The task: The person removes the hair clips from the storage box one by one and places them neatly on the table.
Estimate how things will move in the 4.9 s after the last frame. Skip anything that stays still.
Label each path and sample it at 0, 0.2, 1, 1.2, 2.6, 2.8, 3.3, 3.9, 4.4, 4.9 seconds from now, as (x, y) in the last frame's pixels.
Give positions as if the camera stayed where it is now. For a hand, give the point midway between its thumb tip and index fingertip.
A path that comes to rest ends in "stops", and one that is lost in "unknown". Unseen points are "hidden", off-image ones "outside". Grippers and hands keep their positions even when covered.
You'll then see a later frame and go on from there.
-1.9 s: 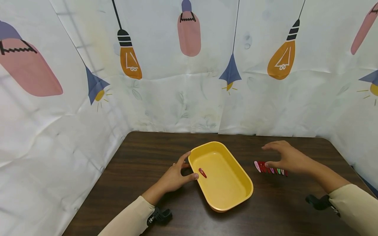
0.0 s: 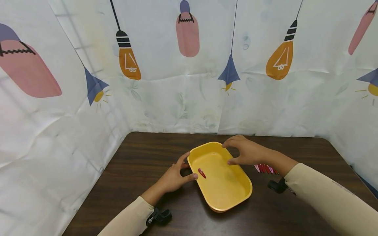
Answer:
red hair clip: (202, 173) (202, 173) (202, 173) (202, 173) (202, 173) (202, 173) (202, 173) (202, 173) (201, 165) (205, 156)
right hand: (219, 157) (216, 156) (203, 158) (201, 159) (195, 175) (195, 176) (196, 177) (196, 176) (194, 168) (198, 159)

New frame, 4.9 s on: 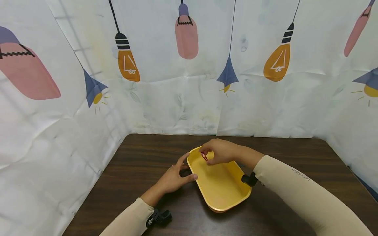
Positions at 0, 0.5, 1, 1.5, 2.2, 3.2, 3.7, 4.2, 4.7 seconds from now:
red hair clip: (204, 157) (216, 151) (227, 150) (238, 151) (250, 153) (269, 154) (277, 157) (283, 160) (286, 164)
right hand: (197, 160) (209, 156) (219, 154) (232, 156) (244, 156) (264, 156) (272, 159) (278, 161) (281, 166)

